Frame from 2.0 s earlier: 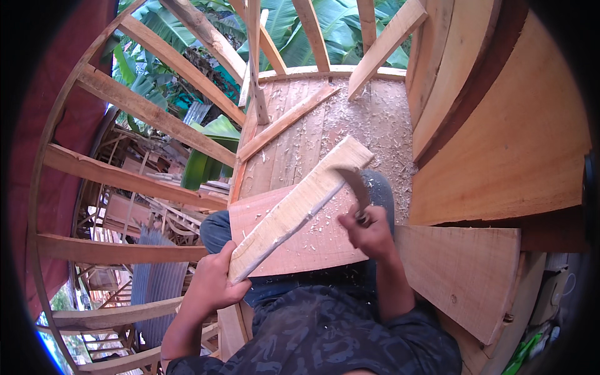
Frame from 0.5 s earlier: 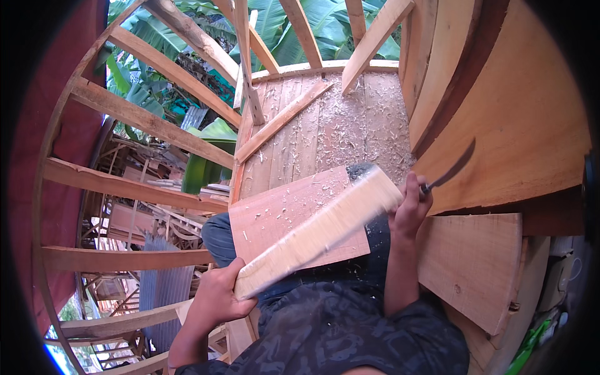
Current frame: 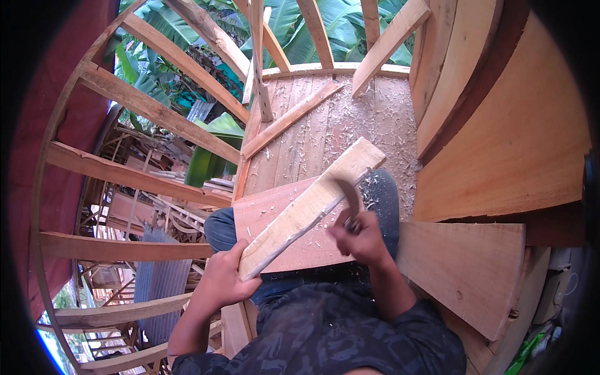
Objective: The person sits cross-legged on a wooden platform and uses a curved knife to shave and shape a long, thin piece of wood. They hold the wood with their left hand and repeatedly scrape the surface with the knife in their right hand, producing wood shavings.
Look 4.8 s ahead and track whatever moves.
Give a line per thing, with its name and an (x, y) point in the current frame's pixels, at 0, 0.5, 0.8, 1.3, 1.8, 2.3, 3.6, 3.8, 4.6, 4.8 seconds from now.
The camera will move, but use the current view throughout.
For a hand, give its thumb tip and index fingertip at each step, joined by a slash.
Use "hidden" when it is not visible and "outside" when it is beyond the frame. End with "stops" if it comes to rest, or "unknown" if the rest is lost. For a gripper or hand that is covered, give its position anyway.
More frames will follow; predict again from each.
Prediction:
long pale wooden slat: (310, 208) (307, 208) (301, 206) (293, 203) (279, 227) (285, 224) (292, 246) stops
curved knife: (352, 201) (354, 194) (360, 186) (334, 197) (329, 186) (319, 209) (310, 193) (316, 184) (313, 211) (316, 212)
left hand: (258, 275)/(251, 252) (246, 272)/(241, 254) (244, 276)/(240, 252) (239, 273)/(232, 254) (245, 289)/(242, 275) (274, 269)/(268, 264) (284, 291)/(287, 289) stops
right hand: (332, 225)/(341, 235) (333, 225)/(341, 235) (339, 218)/(346, 227) (329, 231)/(342, 229) (323, 220)/(333, 222) (322, 221)/(334, 222) (313, 199)/(332, 199) (317, 192)/(337, 196) (320, 219)/(335, 218) (319, 222)/(339, 220)

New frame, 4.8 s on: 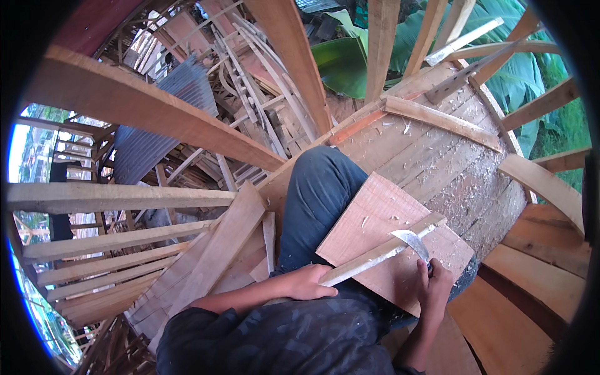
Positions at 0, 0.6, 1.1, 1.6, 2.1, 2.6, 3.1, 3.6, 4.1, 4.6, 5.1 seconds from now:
long pale wooden slat: (372, 256) (369, 253) (368, 256) (365, 254) (361, 255) (364, 254) (362, 255) (360, 256) (367, 260) stops
curved knife: (419, 247) (424, 245) (424, 250) (427, 244) (398, 256) (432, 237) (427, 238) (397, 253) (407, 263) (436, 247) (406, 256)
left hand: (335, 294)/(331, 283) (328, 294)/(324, 282) (328, 293)/(325, 278) (326, 294)/(321, 283) (325, 293)/(318, 284) (322, 292)/(317, 286) (319, 292)/(316, 286) (325, 293)/(321, 281) (329, 293)/(326, 275) (328, 293)/(325, 275) (323, 295)/(327, 282)
right hand: (417, 262)/(427, 272) (426, 251)/(440, 267) (423, 257)/(438, 275) (427, 254)/(441, 272) (404, 266)/(418, 280) (430, 248)/(444, 266) (424, 252)/(438, 270) (401, 280)/(408, 289) (410, 279)/(420, 293) (438, 259)/(448, 275) (414, 269)/(425, 286)

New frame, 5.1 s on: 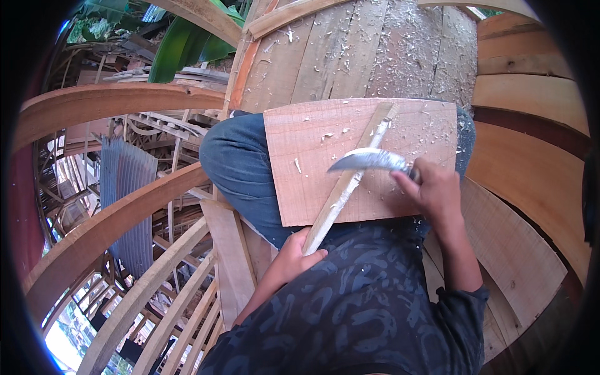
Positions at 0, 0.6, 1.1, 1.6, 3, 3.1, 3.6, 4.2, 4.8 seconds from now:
long pale wooden slat: (345, 186) (338, 192) (328, 193) (333, 186) (342, 186) (342, 185) (344, 190) (348, 187) (350, 188)
curved knife: (380, 160) (369, 172) (362, 168) (383, 133) (398, 121) (397, 120) (379, 168) (400, 131) (406, 132)
left hand: (326, 253)/(323, 235) (321, 256)/(310, 250) (319, 253)/(311, 246) (320, 256)/(314, 250) (325, 250)/(322, 232) (325, 250)/(322, 231) (327, 251)/(318, 229) stops
right hand: (397, 169)/(424, 177) (391, 187)/(410, 185) (380, 180)/(404, 179) (392, 144)/(424, 149) (404, 132)/(435, 137) (404, 131)/(435, 137) (393, 173)/(423, 180) (405, 154)/(432, 168) (411, 143)/(442, 148)

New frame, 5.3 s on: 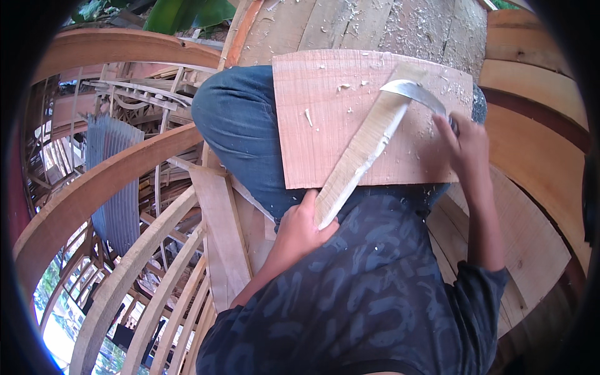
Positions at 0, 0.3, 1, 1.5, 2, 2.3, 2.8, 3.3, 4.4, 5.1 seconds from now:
long pale wooden slat: (361, 153) (362, 153) (358, 159) (357, 150) (360, 147) (358, 150) (359, 149) (355, 154) (345, 161) (349, 155)
curved knife: (424, 97) (413, 123) (400, 134) (417, 89) (422, 82) (399, 119) (421, 75) (394, 124) (381, 133) (417, 106)
left hand: (333, 218)/(320, 196) (336, 216)/(319, 197) (335, 222)/(326, 197) (336, 219)/(326, 200) (335, 219)/(330, 197) (331, 222)/(328, 199) (335, 221)/(330, 200) (330, 227)/(331, 203) (322, 226)/(318, 217) (321, 227)/(315, 216)
right hand: (430, 118)/(451, 136) (424, 136)/(452, 148) (414, 146)/(441, 159) (423, 103)/(453, 109) (429, 98)/(452, 115) (413, 141)/(432, 153) (426, 87)/(455, 99) (405, 132)/(437, 140) (410, 174)/(414, 173) (436, 156)/(429, 163)

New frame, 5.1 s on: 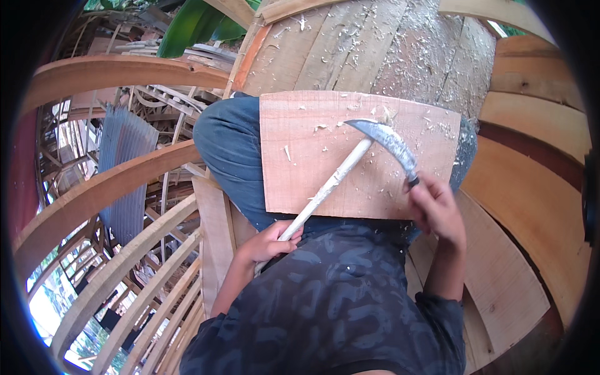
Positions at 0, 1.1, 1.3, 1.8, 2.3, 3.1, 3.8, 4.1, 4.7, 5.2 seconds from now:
long pale wooden slat: (330, 185) (325, 176) (328, 185) (378, 178) (387, 151) (417, 162) (402, 148) (381, 113) (387, 118) (374, 98)
curved knife: (394, 144) (384, 151) (383, 152) (484, 150) (456, 146) (536, 142) (448, 125) (455, 136) (401, 134) (395, 148)
left hand: (296, 248)/(293, 238) (297, 220)/(301, 235) (303, 226)/(300, 243) (331, 250)/(344, 222) (346, 212)/(335, 219) (341, 249)/(341, 244) (346, 237)/(342, 228) (329, 212)/(322, 203) (331, 219)/(324, 208) (327, 202)/(313, 183)
right hand: (406, 194)/(401, 200) (394, 180)/(401, 180) (386, 185)/(396, 185) (414, 161)/(437, 171) (438, 165)/(429, 178) (520, 145)/(502, 165) (469, 129)/(467, 141) (452, 143)/(454, 156) (438, 132)/(441, 135) (422, 153)/(427, 161)

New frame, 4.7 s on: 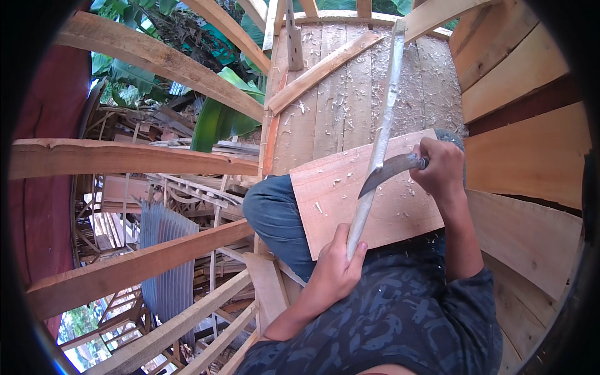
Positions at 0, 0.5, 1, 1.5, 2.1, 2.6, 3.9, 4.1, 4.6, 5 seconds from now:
long pale wooden slat: (378, 157) (363, 147) (381, 157) (382, 163) (385, 165) (372, 160) (381, 173) (378, 171) (391, 177) (394, 174)
curved knife: (396, 165) (393, 177) (410, 157) (420, 159) (409, 141) (386, 162) (409, 169) (402, 166) (388, 202) (421, 159)
left hand: (363, 246)/(356, 240) (355, 232)/(342, 223) (370, 243)/(355, 229) (370, 246)/(354, 236) (372, 243)/(356, 231) (363, 239)/(353, 229) (351, 254)/(348, 245) (351, 253)/(349, 244) (357, 255)/(354, 247) (355, 254)/(353, 247)
right hand: (421, 150)/(424, 151) (413, 171)/(421, 175) (431, 153)/(434, 156) (432, 158)/(439, 165) (423, 145)/(428, 145) (400, 190)/(407, 183) (432, 208)/(421, 211) (428, 201)/(419, 200) (427, 210)/(417, 210) (436, 186)/(435, 182)

